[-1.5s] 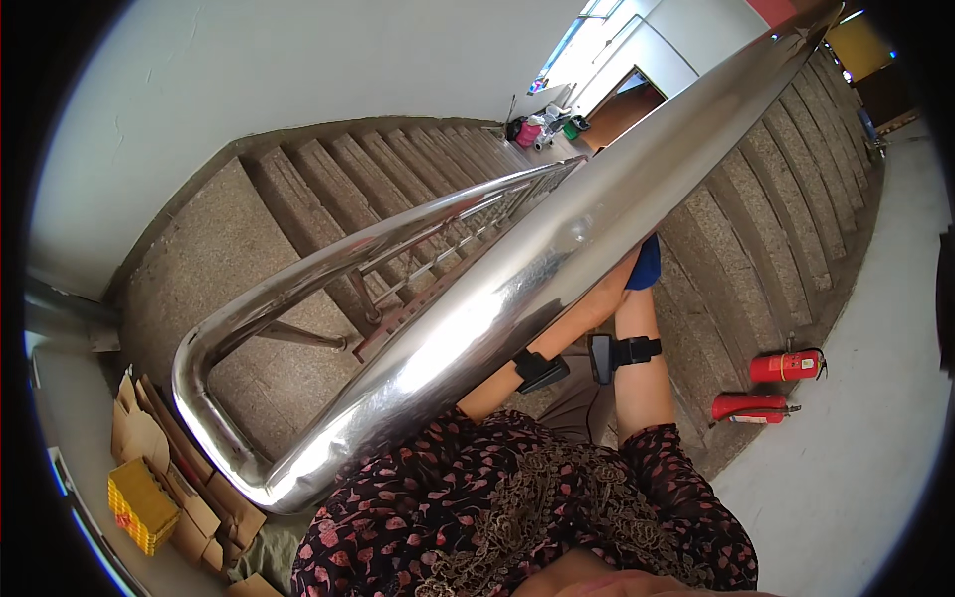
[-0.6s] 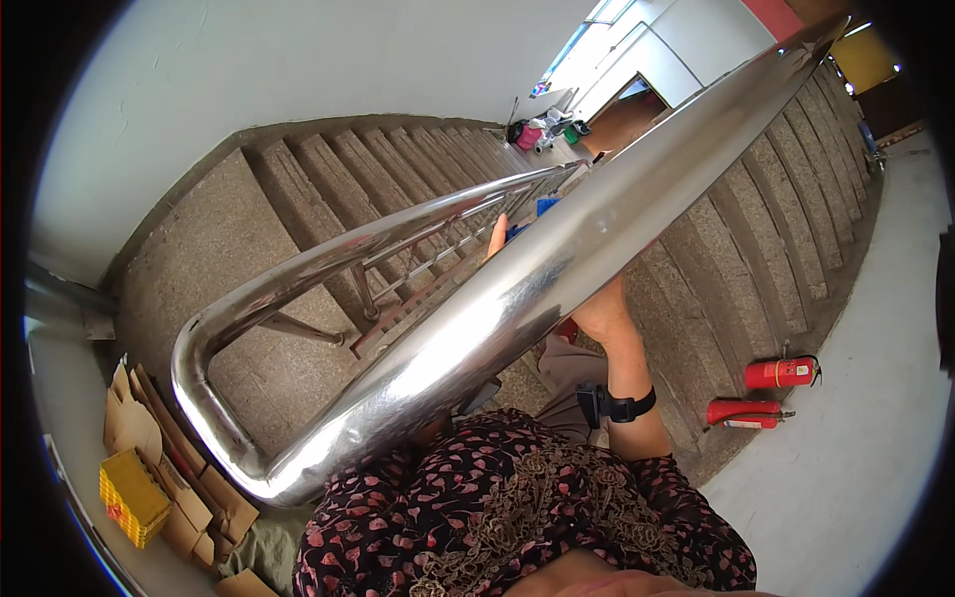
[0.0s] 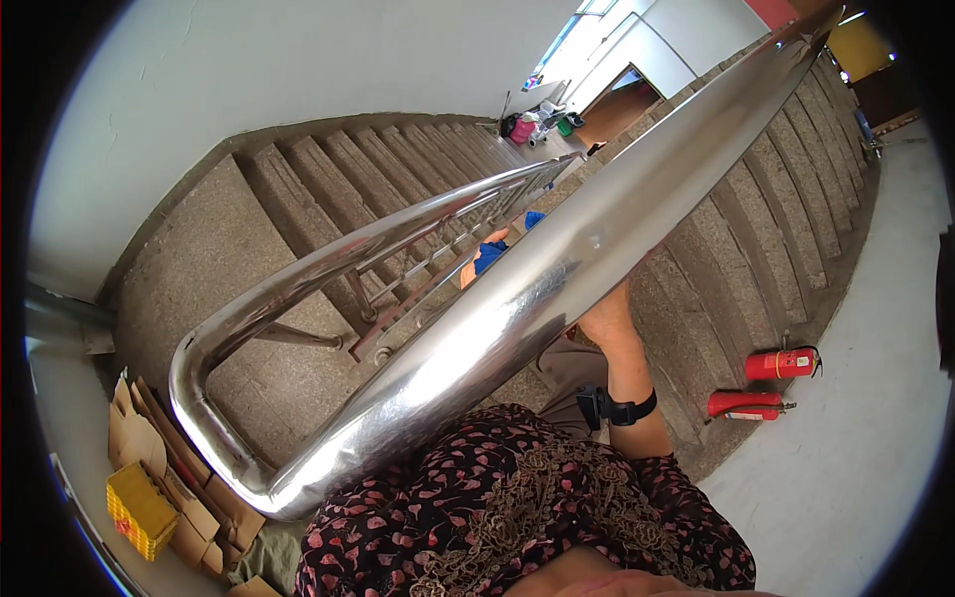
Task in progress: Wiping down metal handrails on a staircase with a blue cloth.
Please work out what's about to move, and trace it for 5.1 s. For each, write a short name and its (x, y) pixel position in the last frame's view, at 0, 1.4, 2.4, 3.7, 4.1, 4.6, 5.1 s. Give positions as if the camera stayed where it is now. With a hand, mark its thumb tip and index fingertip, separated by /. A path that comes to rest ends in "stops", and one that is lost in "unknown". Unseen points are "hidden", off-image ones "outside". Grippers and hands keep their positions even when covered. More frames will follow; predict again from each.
blue cloth: (495, 251) (479, 257) (472, 262) (455, 268) (516, 346) (662, 305) (605, 285)
right hand: (558, 277)/(568, 256) (498, 296)/(507, 285) (487, 298)/(493, 280) (490, 297)/(494, 287) (530, 294)/(535, 296) (681, 292)/(703, 258) (652, 189)/(664, 116)

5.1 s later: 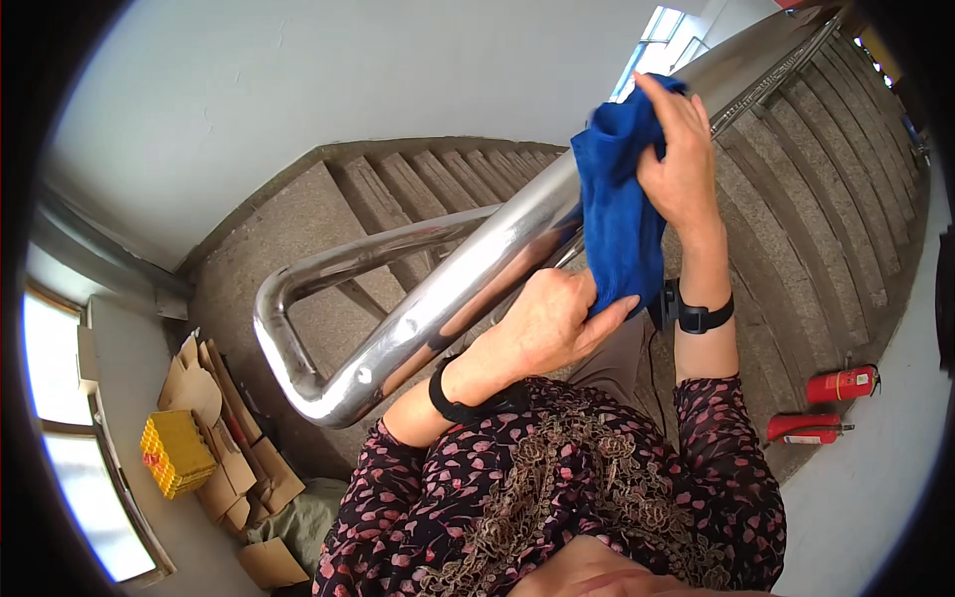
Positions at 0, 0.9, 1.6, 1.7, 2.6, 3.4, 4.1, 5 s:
blue cloth: (621, 201) (676, 120) (677, 117) (676, 114) (683, 115) (678, 123) (670, 165) (692, 122)
left hand: (628, 309)/(591, 305) (687, 155)/(652, 83) (666, 183)/(651, 88) (664, 179)/(649, 86) (677, 172)/(637, 71) (693, 168)/(639, 82) (697, 163)/(637, 77) (683, 117)/(626, 62)
right hand: (654, 137)/(641, 76) (688, 43)/(685, 32) (703, 58)/(696, 45) (707, 65)/(697, 49) (699, 19)/(693, 15) (695, 151)/(674, 107) (717, 144)/(684, 124) (703, 112)/(734, 94)

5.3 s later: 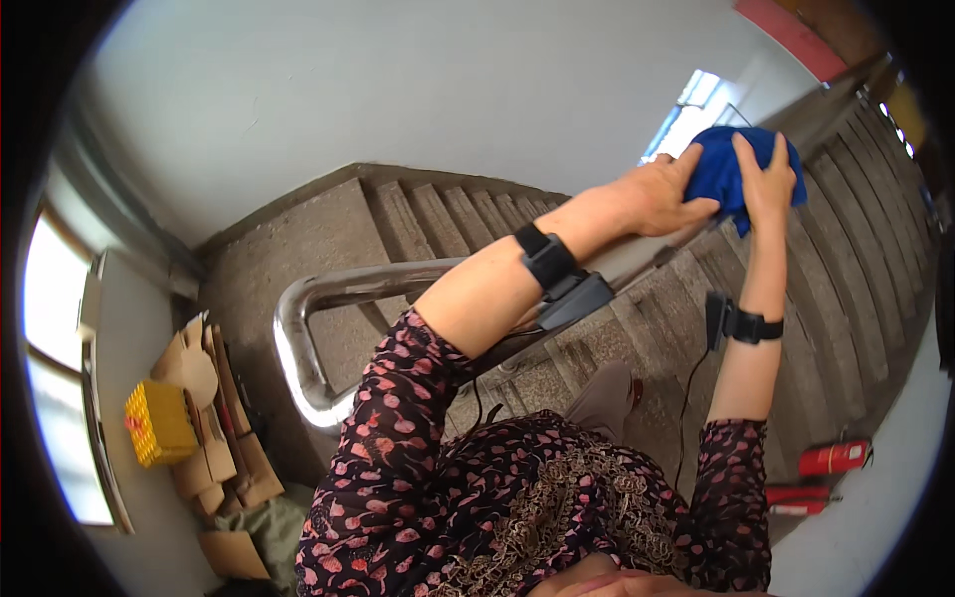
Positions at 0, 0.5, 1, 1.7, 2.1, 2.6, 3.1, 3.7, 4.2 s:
blue cloth: (739, 170) (736, 166) (722, 158) (714, 232) (687, 209) (709, 182) (703, 206) (687, 235) (690, 351)
left hand: (711, 209)/(689, 146) (751, 168)/(699, 128) (733, 165)/(701, 107) (726, 232)/(723, 214) (701, 223)/(703, 190) (714, 192)/(722, 171) (719, 190)/(706, 167) (709, 210)/(714, 192) (708, 300)/(708, 294)
right hand: (736, 136)/(780, 137) (732, 162)/(771, 165) (727, 164)/(748, 170) (720, 238)/(705, 235) (688, 240)/(671, 223) (690, 229)/(675, 218) (692, 224)/(693, 213) (677, 265)/(671, 256) (705, 364)/(694, 362)

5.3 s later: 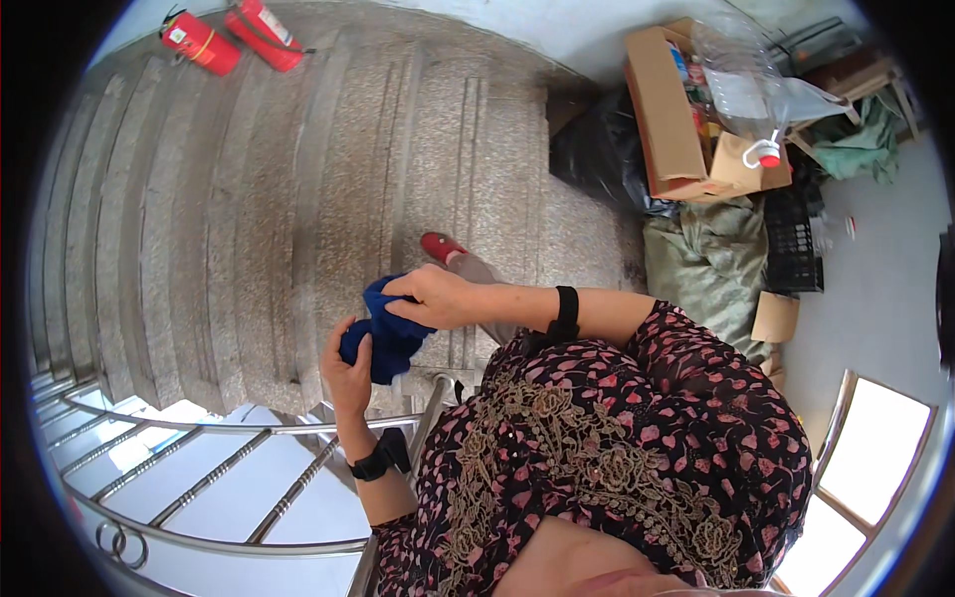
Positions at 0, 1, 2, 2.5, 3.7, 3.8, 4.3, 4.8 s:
blue cloth: (386, 331) (545, 209) (721, 206) (746, 240) (783, 313) (789, 309) (820, 256) (682, 223)
flat brown cardboard sheet: (774, 316) (774, 316) (774, 316) (774, 316) (802, 336) (814, 334) (854, 272) (699, 150)
left hand: (366, 339)/(353, 320) (530, 205)/(522, 193) (723, 203)/(721, 197) (748, 237)/(744, 231) (791, 305)/(785, 310) (796, 302)/(791, 308) (824, 248)/(822, 246) (674, 210)/(673, 193)
right hand: (391, 308)/(392, 302) (560, 211)/(559, 211) (733, 206)/(732, 201) (753, 309)/(750, 305) (768, 336)/(769, 334) (773, 340)/(777, 337) (813, 287)/(816, 279) (729, 209)/(729, 207)

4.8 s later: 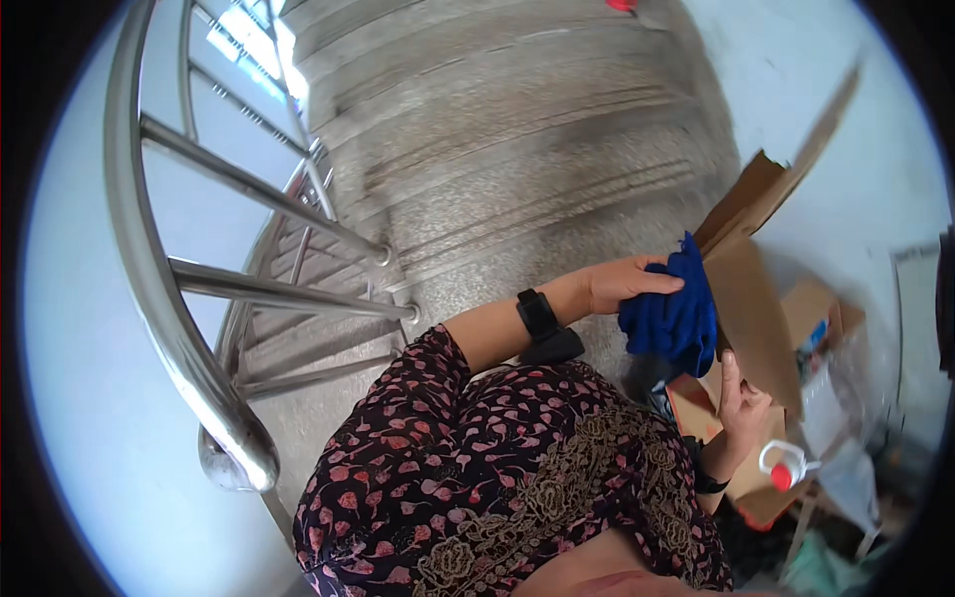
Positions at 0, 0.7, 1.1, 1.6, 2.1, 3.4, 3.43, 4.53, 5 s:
blue cloth: (671, 310) (625, 88) (563, 20) outside outside outside outside outside outside
flat brown cardboard sheet: (754, 261) (565, 10) outside outside outside outside outside outside outside
left hand: (679, 282)/(693, 281) (620, 66)/(630, 71) (547, 4)/(555, 8) outside outside outside outside outside outside
right hand: (726, 352)/(728, 354) (675, 84)/(663, 68) outside outside outside outside outside outside outside

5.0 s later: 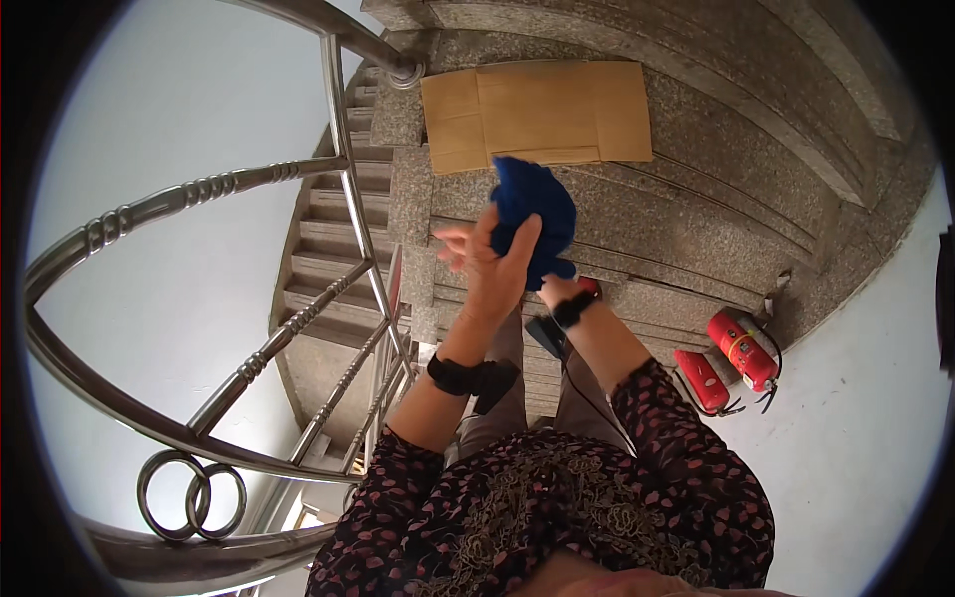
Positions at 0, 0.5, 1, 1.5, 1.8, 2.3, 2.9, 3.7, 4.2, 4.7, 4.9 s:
blue cloth: (533, 219) (557, 265) (520, 233) (112, 203) (267, 141) (455, 254) hidden hidden hidden hidden hidden
flat brown cardboard sheet: (537, 113) (538, 115) (549, 135) (549, 135) (549, 135) (549, 135) (549, 135) (549, 135) (549, 135) (549, 135) hidden
left hand: (532, 223)/(524, 209) (557, 270)/(558, 256) (509, 227)/(509, 214) (158, 265)/(135, 253) (265, 180)/(228, 170) (394, 282)/(398, 265) unknown
right hand: (500, 209)/(510, 170) (598, 155)/(607, 128) (546, 203)/(537, 181) (105, 213)/(82, 144) (280, 157)/(278, 109) (455, 172)/(446, 164) unknown

